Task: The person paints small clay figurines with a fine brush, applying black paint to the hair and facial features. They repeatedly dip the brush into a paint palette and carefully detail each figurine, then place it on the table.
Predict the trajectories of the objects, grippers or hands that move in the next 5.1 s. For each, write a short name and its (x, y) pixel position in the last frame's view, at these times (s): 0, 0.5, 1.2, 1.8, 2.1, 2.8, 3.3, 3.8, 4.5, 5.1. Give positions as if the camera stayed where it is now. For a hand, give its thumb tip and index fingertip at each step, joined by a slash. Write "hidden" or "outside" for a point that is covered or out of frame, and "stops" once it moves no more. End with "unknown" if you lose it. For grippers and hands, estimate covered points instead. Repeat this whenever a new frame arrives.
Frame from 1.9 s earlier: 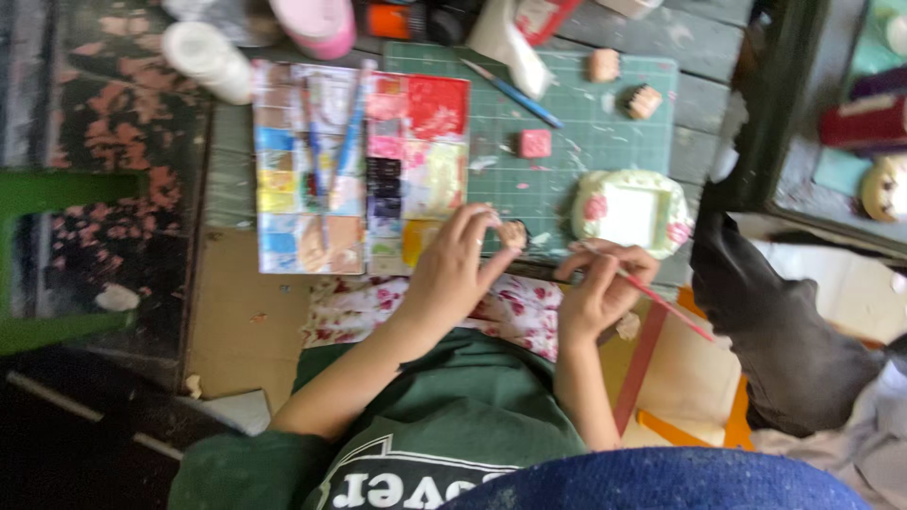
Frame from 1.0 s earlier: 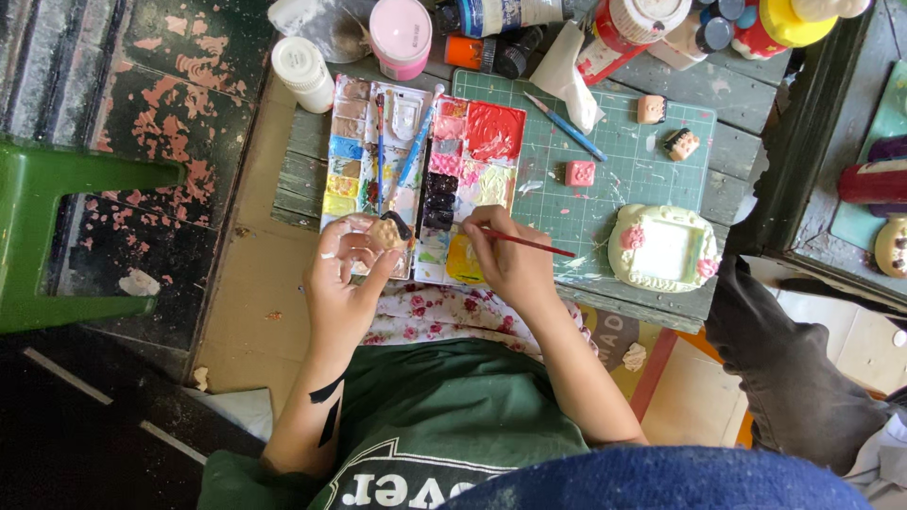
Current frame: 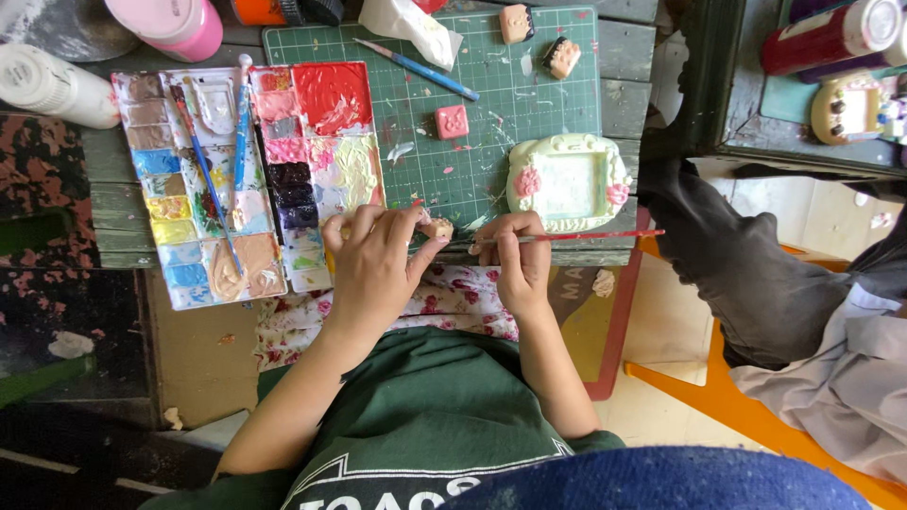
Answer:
small clay figurine head with black hair: (439, 229) (504, 225) (517, 210) (524, 330) (528, 361) (543, 394) (561, 420) (562, 419) (559, 416) (513, 444)
fine red-handled paintbrush: (561, 237) (610, 228) (622, 214) (625, 322) (627, 350) (646, 384) (653, 420) (653, 418) (650, 415) (614, 432)
left hand: (442, 241)/(417, 205) (506, 236)/(482, 199) (520, 227)/(496, 191) (527, 340)/(506, 311) (531, 371)/(510, 345) (544, 405)/(526, 385) (562, 432)/(546, 414) (565, 431)/(549, 413) (562, 430)/(546, 412) (514, 454)/(497, 436)
right hand: (508, 231)/(502, 233) (553, 224)/(545, 226) (567, 213)/(560, 216) (570, 314)/(564, 314) (574, 341)/(567, 341) (599, 375)/(589, 373) (606, 406)/(601, 404) (605, 409)/(598, 405) (602, 407)/(595, 403) (582, 418)/(573, 416)

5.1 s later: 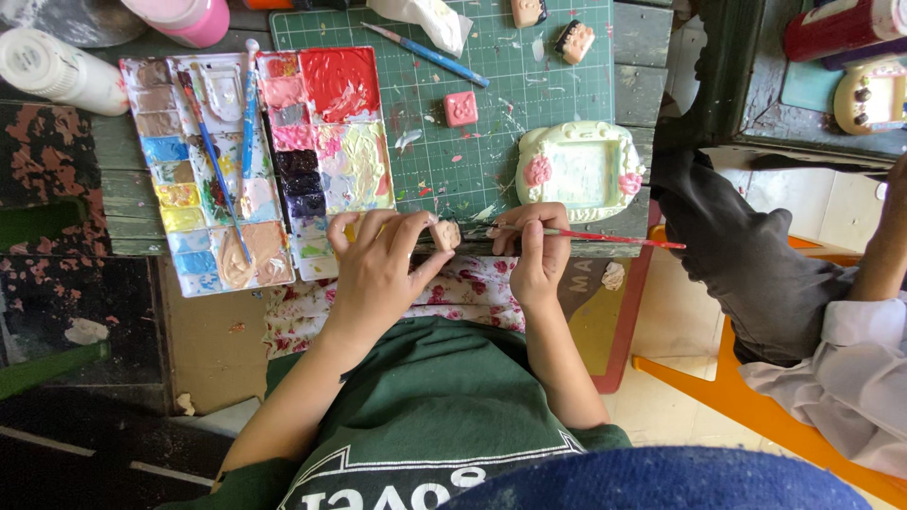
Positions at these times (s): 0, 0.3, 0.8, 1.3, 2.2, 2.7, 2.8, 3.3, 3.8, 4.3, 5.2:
small clay figurine head with black hair: (446, 234) (406, 253) (370, 259) (309, 278) (274, 319) (257, 335) (254, 345) (240, 337) (246, 343) (242, 332) (246, 310)
fine red-handled paintbrush: (574, 235) (530, 250) (504, 251) (474, 256) (437, 300) (426, 309) (420, 321) (424, 320) (389, 358) (405, 342) (384, 333)
left hand: (450, 252)/(425, 216) (410, 266)/(384, 228) (370, 270)/(351, 247) (312, 293)/(277, 274) (275, 334)/(243, 310) (260, 349)/(222, 328) (258, 357)/(221, 340) (262, 348)/(201, 343) (276, 348)/(208, 356) (272, 342)/(204, 339) (270, 334)/(213, 311)
right hand: (536, 220)/(526, 221) (488, 236)/(481, 238) (462, 239)/(453, 241) (446, 247)/(439, 246) (378, 296)/(372, 294) (371, 301)/(366, 298) (366, 315)/(361, 312) (365, 299)/(369, 293) (323, 344)/(332, 338) (348, 323)/(356, 319) (337, 317)/(342, 313)

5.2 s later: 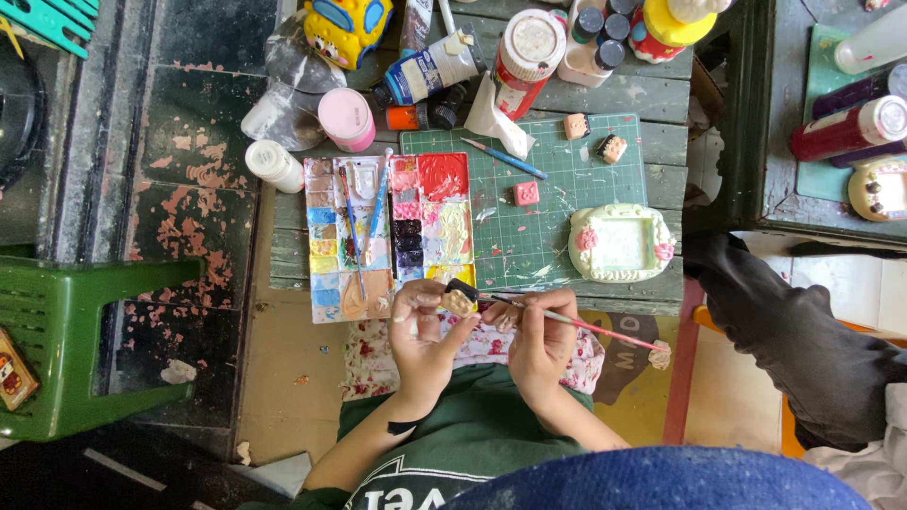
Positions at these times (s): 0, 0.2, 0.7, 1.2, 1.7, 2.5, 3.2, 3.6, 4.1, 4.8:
small clay figurine head with black hair: (459, 299) (464, 298) (466, 314) (450, 310) (442, 313) (430, 320) (418, 314) (416, 312) (403, 329) (395, 336)
fine red-handled paintbrush: (574, 322) (591, 333) (593, 360) (575, 348) (564, 349) (555, 351) (541, 346) (541, 341) (526, 359) (520, 361)
left hand: (474, 321)/(436, 297) (472, 317)/(439, 300) (478, 325)/(439, 323) (464, 320)/(423, 325) (456, 322)/(417, 330) (444, 329)/(402, 332) (427, 330)/(391, 317) (427, 330)/(391, 317) (412, 345)/(376, 335) (407, 351)/(369, 342)
right hand: (533, 308)/(536, 305) (534, 311)/(541, 308) (529, 340)/(535, 330) (507, 329)/(511, 321) (496, 326)/(500, 318) (498, 332)/(500, 326) (479, 326)/(483, 322) (476, 324)/(478, 320) (463, 339)/(465, 333) (459, 346)/(461, 340)

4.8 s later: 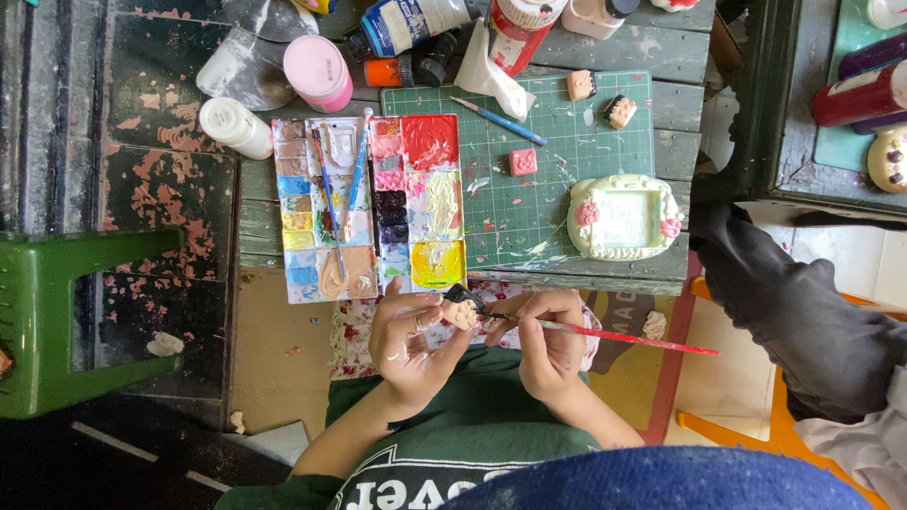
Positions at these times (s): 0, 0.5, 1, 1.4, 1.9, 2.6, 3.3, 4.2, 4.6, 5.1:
small clay figurine head with black hair: (461, 307) (459, 317) (459, 317) (458, 317) (457, 319) (440, 323) (417, 302) (352, 307) (440, 346) (497, 362)
fine red-handled paintbrush: (597, 333) (595, 343) (593, 345) (592, 344) (593, 342) (577, 356) (582, 285) (524, 261) (594, 346) (621, 392)
left hand: (471, 323)/(436, 315) (467, 331)/(432, 324) (466, 330)/(431, 331) (465, 329)/(430, 333) (465, 331)/(432, 334) (450, 338)/(413, 327) (414, 319)/(380, 283) (356, 327)/(328, 305) (446, 364)/(419, 353) (501, 379)/(478, 384)
right hand: (528, 318)/(530, 312) (527, 327)/(530, 322) (521, 327)/(524, 320) (518, 328)/(519, 320) (519, 326)/(520, 319) (522, 341)/(520, 332) (529, 268)/(519, 267) (475, 267)/(482, 263) (536, 339)/(549, 334) (577, 380)/(575, 371)

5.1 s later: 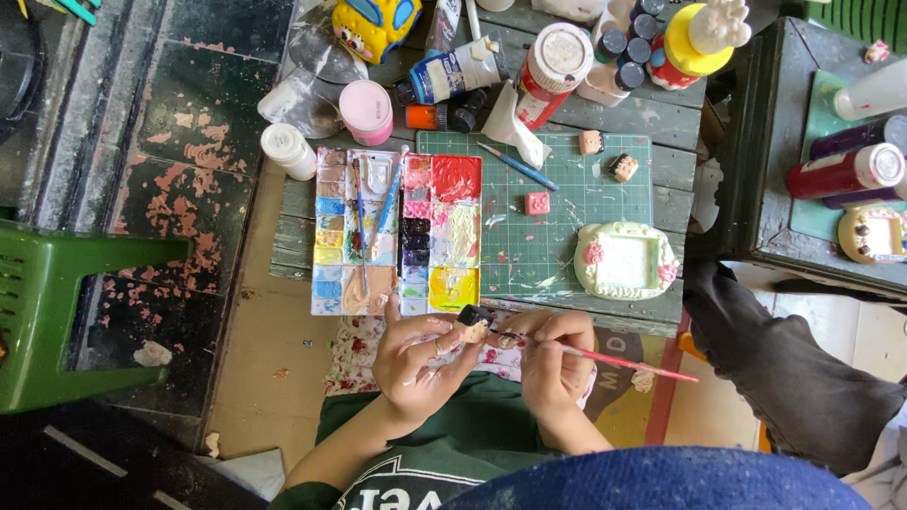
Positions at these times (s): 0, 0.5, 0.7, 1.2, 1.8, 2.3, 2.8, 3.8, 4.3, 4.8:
small clay figurine head with black hair: (473, 323) (472, 328) (470, 328) (409, 302) (297, 280) (283, 276) (265, 267) (316, 257) (401, 290) (415, 300)
fine red-handled paintbrush: (588, 354) (587, 355) (587, 356) (605, 320) (463, 249) hidden hidden (463, 218) (559, 288) (523, 333)
left hand: (476, 344)/(453, 339) (478, 342)/(462, 347) (477, 341)/(461, 346) (416, 317)/(389, 305) (309, 303)/(269, 276) (292, 301)/(250, 278) (277, 290)/(235, 268) (325, 280)/(287, 251) (410, 312)/(375, 291) (428, 312)/(396, 319)
right hand: (548, 342)/(546, 336) (533, 340)/(535, 336) (529, 339)/(533, 333) (550, 292)/(556, 290) (418, 253)/(431, 248) unknown

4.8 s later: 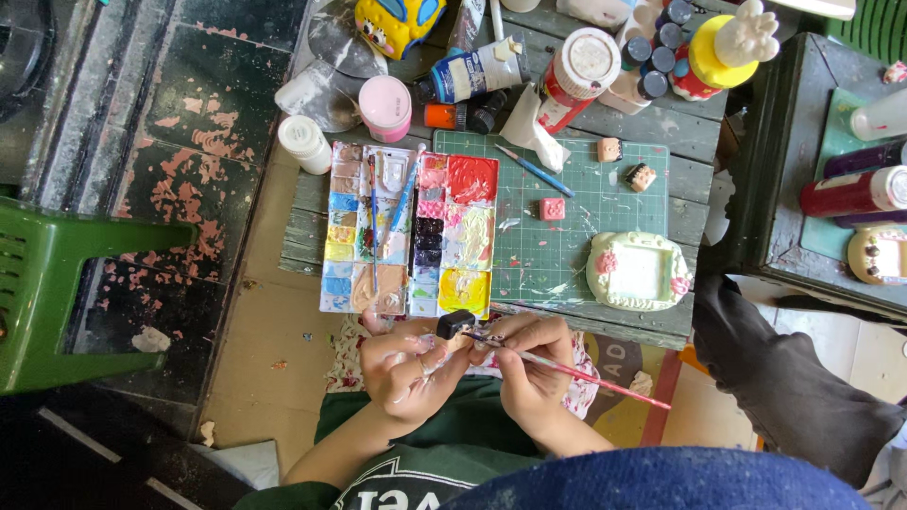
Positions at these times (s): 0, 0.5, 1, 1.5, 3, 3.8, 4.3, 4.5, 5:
small clay figurine head with black hair: (456, 329) (456, 325) (453, 322) (445, 326) (411, 341) (398, 348) (390, 349) (382, 355) (378, 361)
fine red-handled paintbrush: (567, 370) (566, 364) (565, 363) (557, 365) (522, 382) (511, 390) (499, 407) (490, 412) (485, 418)
left hand: (465, 339)/(441, 350) (467, 333)/(444, 346) (467, 332)/(443, 346) (455, 334)/(435, 348) (428, 351)/(399, 364) (413, 358)/(384, 374) (405, 365)/(361, 373) (401, 368)/(355, 377) (399, 374)/(350, 382)
right hand: (500, 350)/(516, 345) (500, 343)/(516, 337) (496, 342)/(514, 337) (494, 342)/(510, 339) (462, 359)/(478, 353) (447, 364)/(464, 359) (434, 377)/(459, 367) (427, 380)/(449, 375) (422, 387)/(444, 380)

